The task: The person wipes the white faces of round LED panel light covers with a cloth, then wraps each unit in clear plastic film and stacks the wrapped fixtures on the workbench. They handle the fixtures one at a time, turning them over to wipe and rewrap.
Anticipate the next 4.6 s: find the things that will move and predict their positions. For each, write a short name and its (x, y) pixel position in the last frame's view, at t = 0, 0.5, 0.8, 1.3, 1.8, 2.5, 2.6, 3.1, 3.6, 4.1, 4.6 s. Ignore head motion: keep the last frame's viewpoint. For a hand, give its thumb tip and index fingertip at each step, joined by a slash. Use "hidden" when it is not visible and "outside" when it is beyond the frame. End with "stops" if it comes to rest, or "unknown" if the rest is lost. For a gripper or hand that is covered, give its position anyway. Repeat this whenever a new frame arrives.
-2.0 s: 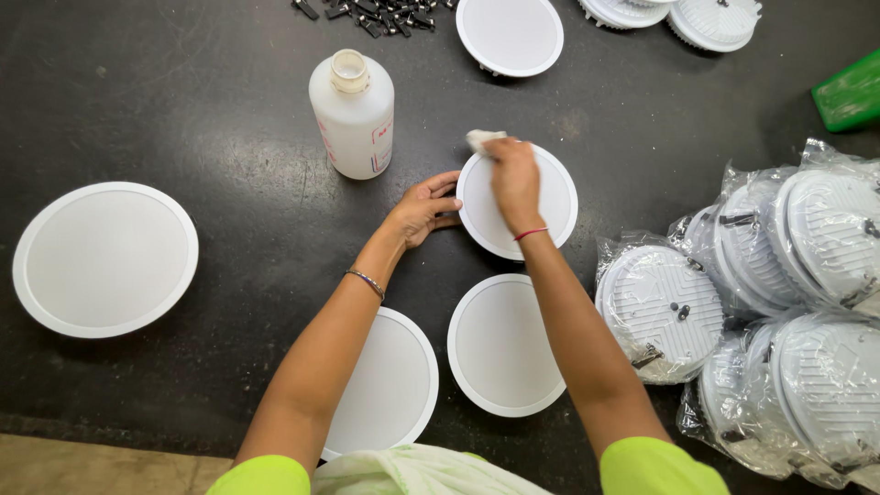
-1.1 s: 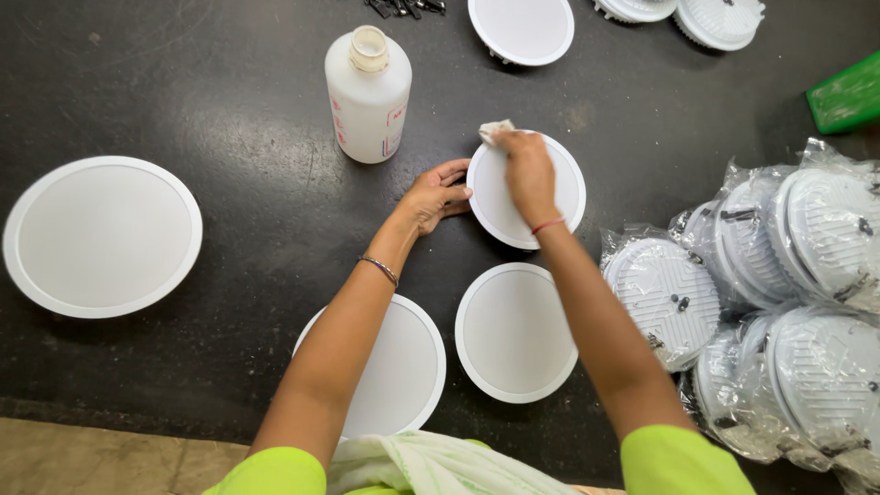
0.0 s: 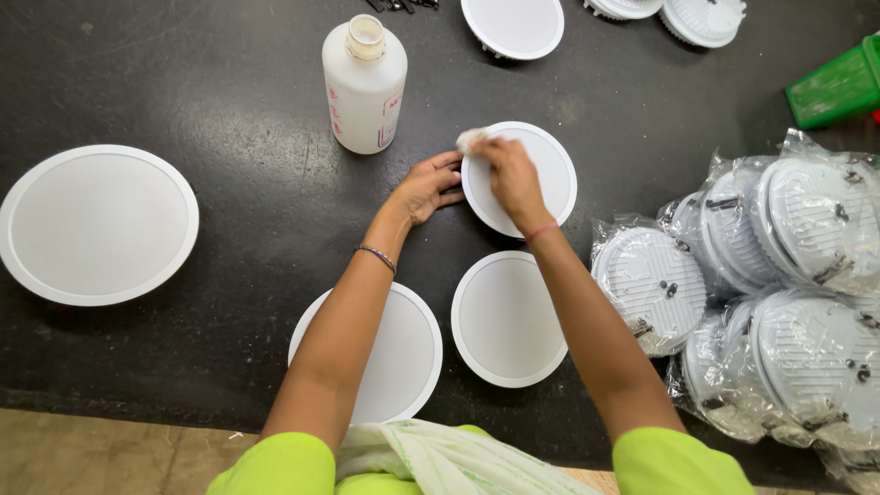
small white wiping cloth: (473, 140) (510, 199) (531, 127) (550, 241) (613, 372) (600, 403) stops
white sack with orange print: hidden hidden hidden outside outside outside outside outside (692, 479) outside outside
left hand: (459, 172)/(472, 152) (465, 175)/(472, 157) (462, 175)/(468, 160) (461, 174)/(468, 158) (406, 189)/(409, 165) (457, 361)/(474, 343) (473, 381)/(489, 371) outside outside outside outside
right hand: (496, 166)/(473, 148) (532, 212)/(514, 199) (541, 143)/(527, 131) (565, 252)/(552, 239) (619, 375)/(618, 352) (579, 468)/(580, 453) (586, 485)/(584, 471) outside (703, 494)/(712, 475) outside outside

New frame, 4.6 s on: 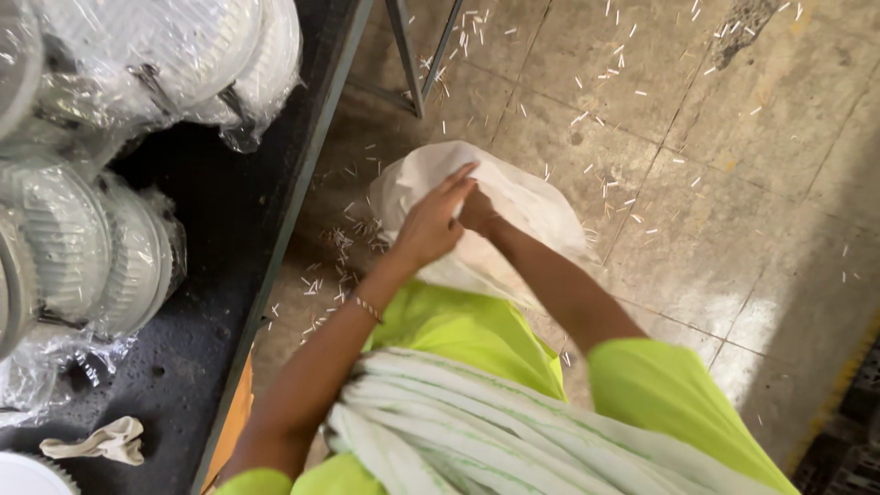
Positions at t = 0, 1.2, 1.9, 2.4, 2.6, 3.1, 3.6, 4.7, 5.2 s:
clear plastic bag: hidden (395, 132) (236, 421) outside outside outside outside outside outside
white sack with orange print: (484, 223) (428, 161) (412, 207) stops
left hand: (452, 220)/(477, 177) (371, 206)/(342, 154) (142, 479)/(161, 445) outside outside outside outside outside outside
right hand: (440, 202)/(441, 178) (454, 117)/(444, 114) (201, 338)/(225, 341) outside outside outside outside outside outside

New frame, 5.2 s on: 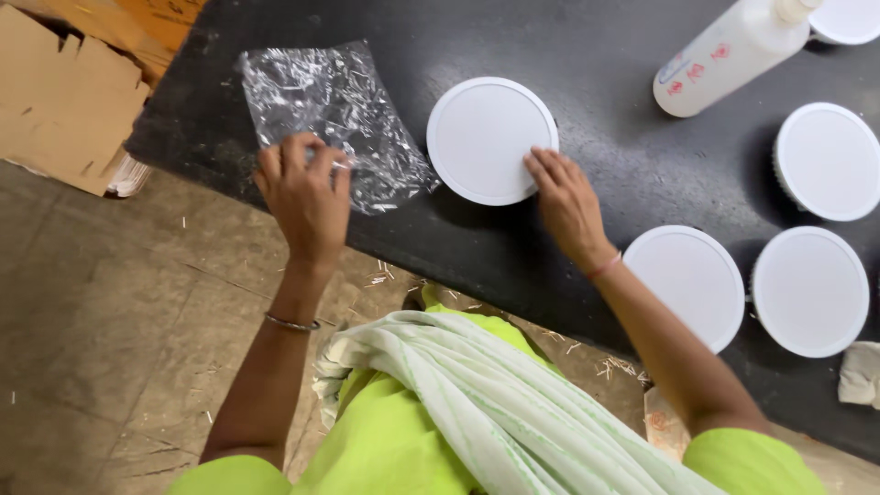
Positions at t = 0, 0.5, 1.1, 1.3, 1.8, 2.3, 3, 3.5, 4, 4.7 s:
round white LED panel light: (492, 140) (555, 124) (557, 224) (546, 225) (473, 192) (401, 155) (376, 113) (498, 226) (505, 242) (515, 251)
clear plastic bag: (337, 124) (378, 123) (445, 125) (454, 129) (390, 137) (382, 137) (386, 130) (513, 198) (525, 225) (540, 240)
left hand: (350, 165)/(342, 160) (387, 159)/(391, 157) (451, 214)/(498, 151) (457, 220)/(507, 163) (440, 243)/(478, 188) (424, 235)/(456, 182) (373, 145)/(384, 114) (482, 183)/(486, 161) (526, 163)/(524, 152) (544, 194)/(535, 184)
right hand: (543, 188)/(525, 156) (624, 110)/(621, 106) (644, 215)/(622, 211) (627, 213)/(607, 210) (536, 209)/(520, 197) (457, 177)/(451, 155) (457, 126)/(474, 91) (572, 176)/(551, 168) (540, 192)/(530, 187) (549, 182)/(534, 174)

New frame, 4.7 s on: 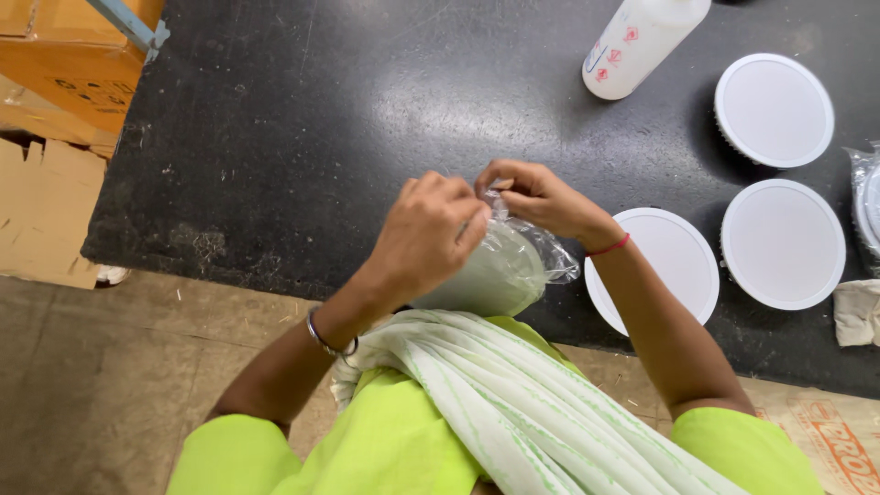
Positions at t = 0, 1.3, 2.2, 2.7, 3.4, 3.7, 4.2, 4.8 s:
round white LED panel light: (483, 269) (452, 264) (454, 263) (453, 260) (653, 215) outside outside outside
clear plastic bag: (500, 257) (454, 255) (459, 255) (456, 254) (648, 211) outside outside outside
left hand: (490, 216)/(480, 207) (466, 209)/(465, 198) (479, 207)/(485, 197) (469, 202)/(463, 178) (536, 160)/(524, 108) (627, 237)/(611, 193) (747, 252)/(739, 227) (857, 264)/(854, 245)
right hand: (499, 197)/(484, 193) (501, 211)/(484, 202) (495, 203)/(487, 199) (493, 218)/(478, 210) (712, 245)/(721, 233) outside outside outside

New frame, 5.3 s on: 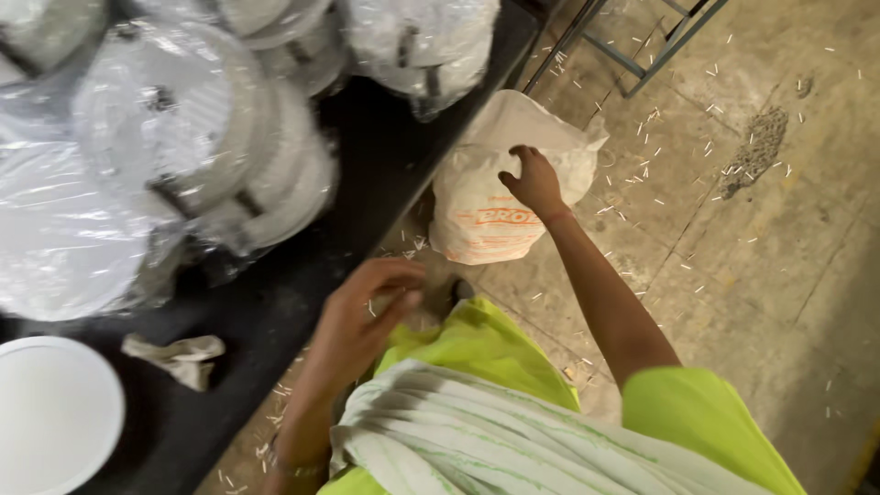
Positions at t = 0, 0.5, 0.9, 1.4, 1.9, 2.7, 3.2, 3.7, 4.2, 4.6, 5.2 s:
white sack with orange print: (509, 182) (507, 236) (517, 244) (531, 260) (614, 264) (514, 181) (514, 198) (515, 203) (513, 176) stops
clear plastic bag: hidden hidden hidden hidden hidden hidden hidden (522, 149) (459, 187) (450, 201) (442, 161)
crumpled clear plastic film: hidden hidden hidden hidden hidden hidden hidden hidden (642, 7) outside outside
left hand: (413, 297)/(415, 275) (502, 225)/(509, 213) (535, 231)/(534, 230) (568, 231)/(601, 214) (643, 221)/(699, 179) (483, 182)/(498, 149) (521, 213)/(525, 147) (465, 173)/(469, 162) (428, 251)/(423, 267) (420, 274)/(403, 244) (421, 250)/(414, 224)
right hand: (498, 170)/(510, 144) (508, 245)/(498, 246) (543, 273)/(530, 268) (518, 219)/(516, 216) (506, 170)/(507, 157) (526, 174)/(522, 162) (532, 207)/(533, 190) (581, 190)/(584, 175) (711, 12)/(724, 28) outside outside

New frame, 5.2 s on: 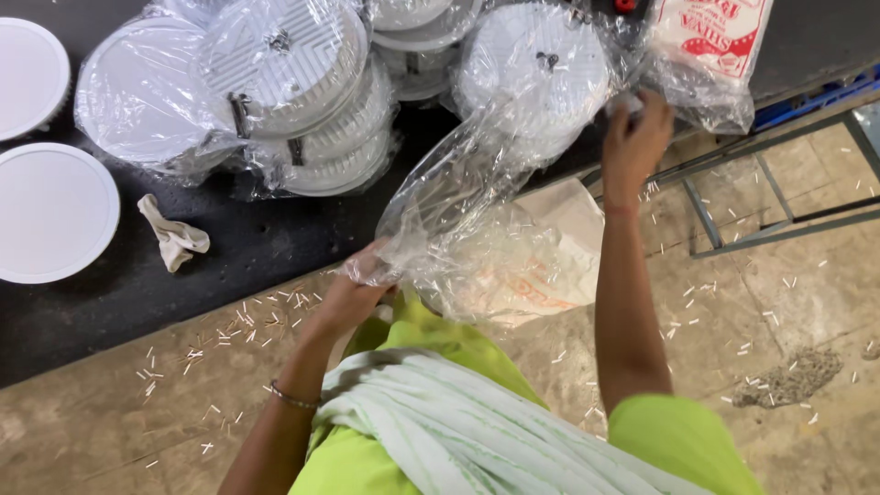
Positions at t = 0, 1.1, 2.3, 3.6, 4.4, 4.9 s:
clear plastic bag: (461, 213) (490, 248) (192, 280) outside outside outside
crumpled clear plastic film: (626, 76) (740, 106) hidden hidden hidden hidden
left hand: (398, 274)/(407, 249) (436, 259)/(435, 235) (126, 345)/(153, 341) outside outside outside
right hand: (622, 100)/(639, 86) (712, 141)/(723, 128) (234, 294)/(245, 271) outside outside outside

